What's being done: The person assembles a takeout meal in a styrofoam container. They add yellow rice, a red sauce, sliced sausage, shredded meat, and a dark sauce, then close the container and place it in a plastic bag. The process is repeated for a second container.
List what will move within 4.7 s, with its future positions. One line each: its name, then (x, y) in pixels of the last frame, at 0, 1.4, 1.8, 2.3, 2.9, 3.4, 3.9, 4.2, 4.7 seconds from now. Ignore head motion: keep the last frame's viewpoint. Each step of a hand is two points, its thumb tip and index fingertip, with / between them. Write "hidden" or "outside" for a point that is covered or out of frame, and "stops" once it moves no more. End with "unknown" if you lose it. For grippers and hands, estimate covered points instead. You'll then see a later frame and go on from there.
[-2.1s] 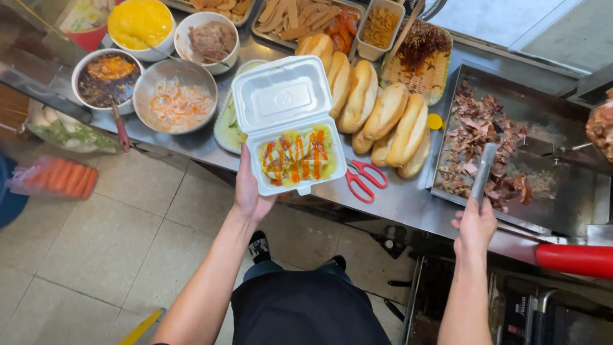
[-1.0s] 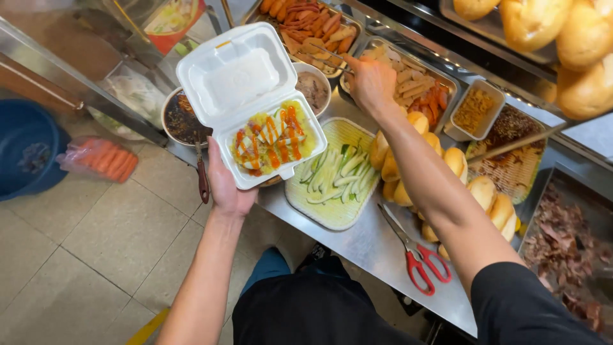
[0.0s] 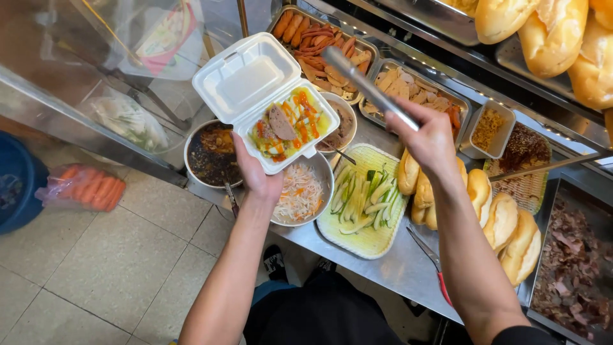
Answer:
white styrofoam clamshell container: (265, 103) (252, 116) (296, 131) (419, 249) (415, 249) (427, 255) stops
metal tongs: (374, 91) (334, 43) (392, 97) (556, 294) (439, 296) (434, 296) (566, 303) stops
red-handled scissors: (438, 268) (438, 268) (438, 268) (438, 268) (438, 268) (438, 268) (438, 268) (438, 268) (447, 295)
brown slice of pork loaf: (281, 123) (263, 145) (302, 163) (412, 275) (403, 270) hidden hidden hidden (416, 281)
bunch of pink sausage strips: hidden (312, 34) (361, 60) (535, 241) (421, 254) (428, 253) (408, 255) (413, 256) (412, 251)
left hand: (233, 134)/(253, 110) (210, 146)/(237, 125) (249, 154)/(273, 135) (378, 240)/(395, 239) (380, 244)/(369, 241) (420, 266)/(414, 257) (398, 252)/(392, 247) (405, 259)/(398, 249) (407, 248)/(401, 233)
right hand: (386, 118)/(391, 99) (347, 52)/(335, 40) (403, 117)/(403, 102) (565, 336)/(567, 315) (448, 328)/(442, 308) (437, 322)/(432, 304) (552, 312)/(572, 316) (481, 294)/(486, 287) (451, 324)/(463, 302)

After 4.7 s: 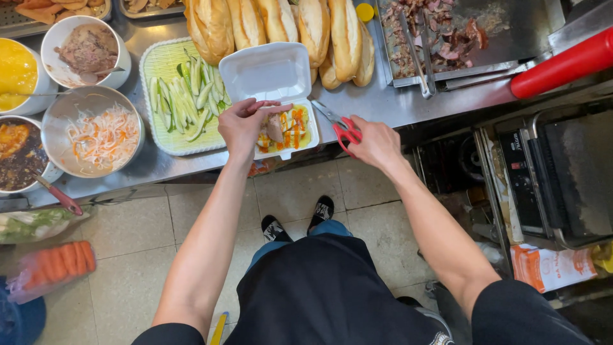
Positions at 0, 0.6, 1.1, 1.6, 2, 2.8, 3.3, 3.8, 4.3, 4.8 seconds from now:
white styrofoam clamshell container: (272, 102) (272, 102) (272, 102) (272, 102) (274, 101) (213, 105) (267, 52) (321, 20) (339, 9) (358, 2)
metal tongs: (419, 53) (419, 53) (419, 53) (419, 53) (419, 53) (419, 53) (422, 44) (412, 16) (452, 2) (459, 30)
red-handled scissors: (339, 124) (311, 156) (308, 160) (304, 160) (332, 111) (328, 127) (317, 115) stops
brown slice of pork loaf: (274, 128) (274, 128) (274, 128) (274, 128) (280, 129) (226, 136) (278, 102) (337, 64) (349, 47) (371, 44)
bunch of pink sausage strips: (273, 109) (284, 114) (290, 114) (284, 113) (279, 111) (227, 113) (281, 74) (333, 41) (348, 28) (363, 24)
first bunch of shredded roast meat: hidden hidden hidden hidden hidden hidden hidden (388, 1) outside (373, 26)
left hand: (263, 110)/(254, 101) (270, 115)/(270, 106) (279, 111)/(279, 112) (270, 114)/(260, 110) (248, 120)/(255, 133) (174, 125)/(207, 106) (223, 80)/(265, 65) (281, 52)/(312, 36) (298, 34)/(331, 24) (317, 27)/(350, 20)
right hand: (353, 144)/(353, 119) (320, 154)/(301, 169) (316, 160)/(299, 174) (308, 164)/(299, 173) (316, 112)/(328, 101) (320, 139)/(334, 110) (398, 76)/(418, 60) (408, 32)/(415, 7) (459, 26)/(462, 13) (468, 66)/(470, 39)

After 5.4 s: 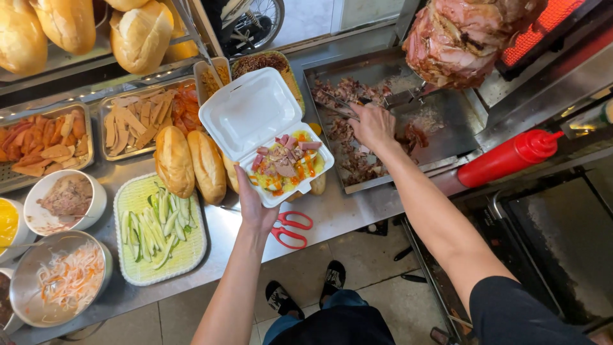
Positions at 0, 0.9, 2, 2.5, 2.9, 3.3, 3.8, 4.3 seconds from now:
white styrofoam clamshell container: (268, 139) (288, 132) (95, 226) outside outside outside outside (10, 193)
metal tongs: (345, 112) (356, 180) (119, 137) outside outside outside outside outside
bunch of pink sausage strips: (284, 148) (300, 144) (109, 233) outside outside outside outside (20, 199)
second bunch of shredded roast meat: (324, 100) (292, 159) (115, 251) outside outside outside outside (28, 220)
left hand: (237, 166)/(263, 148) (254, 161)/(285, 144) (44, 289)/(88, 240) outside outside outside outside outside/(8, 208)
right hand: (349, 119)/(350, 102) (382, 198)/(382, 171) (184, 140)/(170, 109) unknown

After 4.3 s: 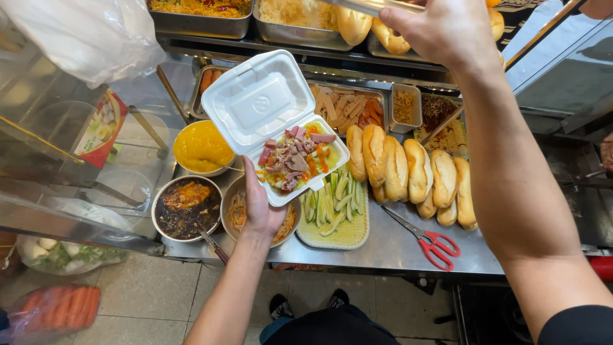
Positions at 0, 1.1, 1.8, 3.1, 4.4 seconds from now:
white styrofoam clamshell container: (275, 129) (328, 166) (358, 174) (356, 188) (360, 158)
metal tongs: (381, 6) (449, 218) (467, 216) (459, 212) (423, 112)
bunch of pink sausage strips: (295, 138) (341, 174) (365, 180) (369, 192) (375, 162)
clump of pale pork floss: hidden (355, 191) (374, 201) (374, 213) (377, 180)
left hand: (243, 158)/(274, 140) (294, 192)/(324, 175) (328, 202)/(354, 184) (332, 221)/(353, 198) (342, 184)/(356, 168)
right hand: (381, 10)/outside (471, 246)/(477, 216) (496, 240)/(494, 210) (490, 246)/(489, 216) (427, 111)/(424, 101)

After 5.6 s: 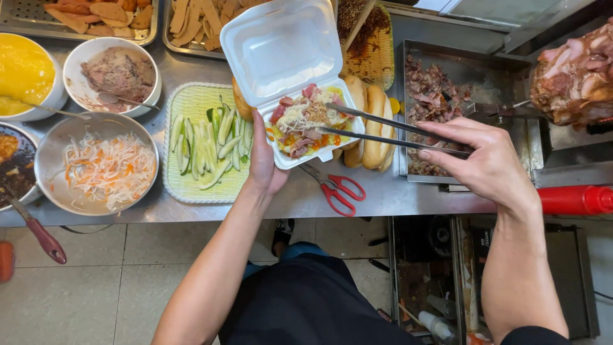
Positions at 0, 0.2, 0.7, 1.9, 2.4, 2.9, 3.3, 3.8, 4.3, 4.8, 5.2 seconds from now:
white styrofoam clamshell container: (293, 84) (279, 82) (246, 77) (272, 76) (237, 122) (127, 163) outside outside outside outside outside
metal tongs: (395, 132) (428, 96) (347, 23) (421, 63) (323, 184) (311, 178) (297, 174) (282, 182) stops
ladle with reddish-brown handle: (27, 217) (27, 217) (27, 217) (27, 217) (27, 217) (27, 217) (27, 217) (27, 217) (1, 201) outside (22, 120)
clump of pale pork floss: (304, 115) (294, 112) (269, 102) (292, 100) (252, 147) (164, 185) (39, 239) outside outside outside outside
pinch of fried shallots: (315, 113) (303, 107) (275, 98) (297, 95) hidden hidden hidden hidden hidden hidden hidden
pinch of fried shallots: hidden hidden (313, 30) (371, 35) (256, 149) (171, 178) (51, 240) outside outside outside outside
left hand: (255, 114)/(290, 99) (241, 109)/(275, 93) (214, 109)/(244, 87) (242, 104)/(272, 84) (197, 151)/(235, 127) (84, 212)/(137, 168) outside outside outside outside outside
right hand: (423, 158)/(422, 122) (450, 124)/(455, 94) (356, 29)/(351, 14) (437, 85)/(438, 70) (351, 205)/(354, 174) (330, 198)/(338, 177) (307, 182)/(312, 164) (89, 208)/(44, 194) (41, 217)/(23, 210) (32, 158)/(24, 149) (65, 94)/(63, 96)

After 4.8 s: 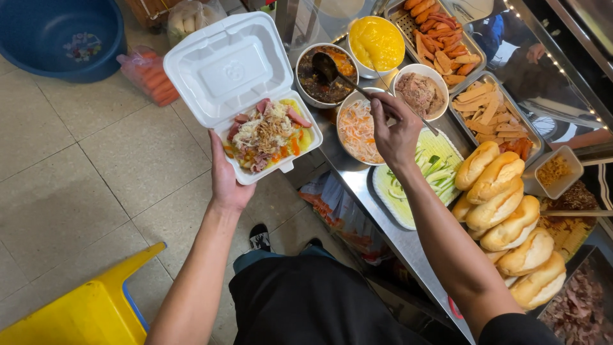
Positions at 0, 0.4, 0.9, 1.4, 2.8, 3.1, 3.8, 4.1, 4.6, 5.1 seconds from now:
white styrofoam clamshell container: (243, 103) (250, 102) (259, 86) (261, 88) (230, 84) (223, 98) (362, 171) (420, 255) (470, 278) (424, 269)
ladle with reddish-brown handle: (359, 90) (376, 79) (406, 93) (390, 111) (402, 94) (357, 109) (352, 114) stops
clump of pale pork floss: (264, 130) (272, 127) (283, 110) (289, 118) (259, 114) (247, 129) (349, 202) hidden hidden hidden
pinch of fried shallots: (272, 129) (278, 126) (292, 108) (298, 116) (264, 116) (249, 131) (344, 206) hidden hidden hidden
left hand: (212, 130)/(239, 109) (218, 131)/(242, 110) (231, 125)/(248, 102) (226, 132)/(249, 103) (196, 131)/(226, 100) (185, 135)/(217, 108) (309, 160)/(347, 170) (400, 196)/(427, 219) (446, 261)/(465, 262) (386, 235)/(386, 232)
right hand: (373, 102)/(372, 94) (410, 89)/(401, 86) (467, 98)/(453, 98) (465, 127)/(447, 125) (453, 115)/(441, 111) (372, 133)/(372, 126) (408, 160)/(404, 152) (462, 243)/(443, 223) (497, 299)/(489, 268) (430, 280)/(434, 255)

